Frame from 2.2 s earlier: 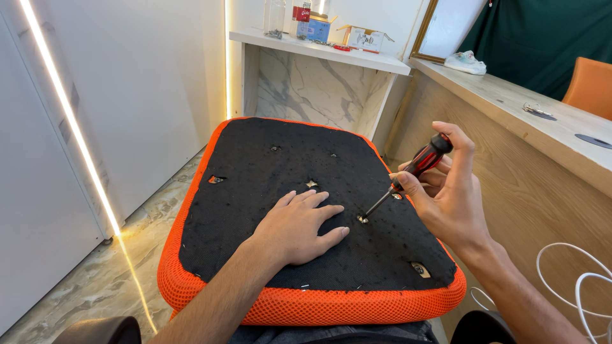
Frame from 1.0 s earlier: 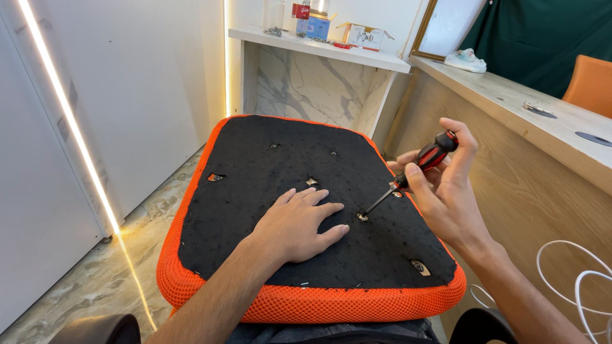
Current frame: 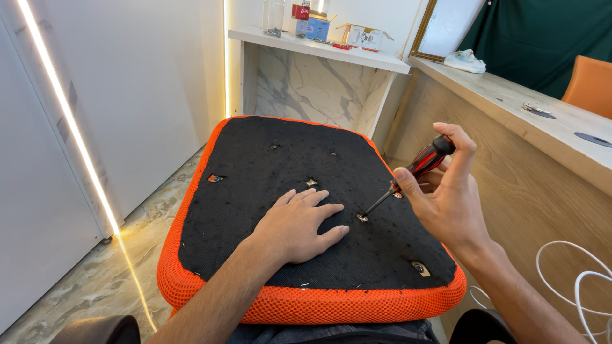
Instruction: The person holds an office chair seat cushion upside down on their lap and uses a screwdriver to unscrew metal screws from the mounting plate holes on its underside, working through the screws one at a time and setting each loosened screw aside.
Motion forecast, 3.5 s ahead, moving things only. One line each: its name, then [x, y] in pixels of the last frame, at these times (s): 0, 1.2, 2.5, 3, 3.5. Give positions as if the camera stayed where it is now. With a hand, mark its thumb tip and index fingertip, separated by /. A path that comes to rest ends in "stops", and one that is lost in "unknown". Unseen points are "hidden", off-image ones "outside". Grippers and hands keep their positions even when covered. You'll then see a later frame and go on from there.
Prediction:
right hand: [402, 170]/[442, 126] [407, 172]/[433, 120] [406, 170]/[442, 124] [415, 170]/[447, 118] [415, 175]/[447, 122]

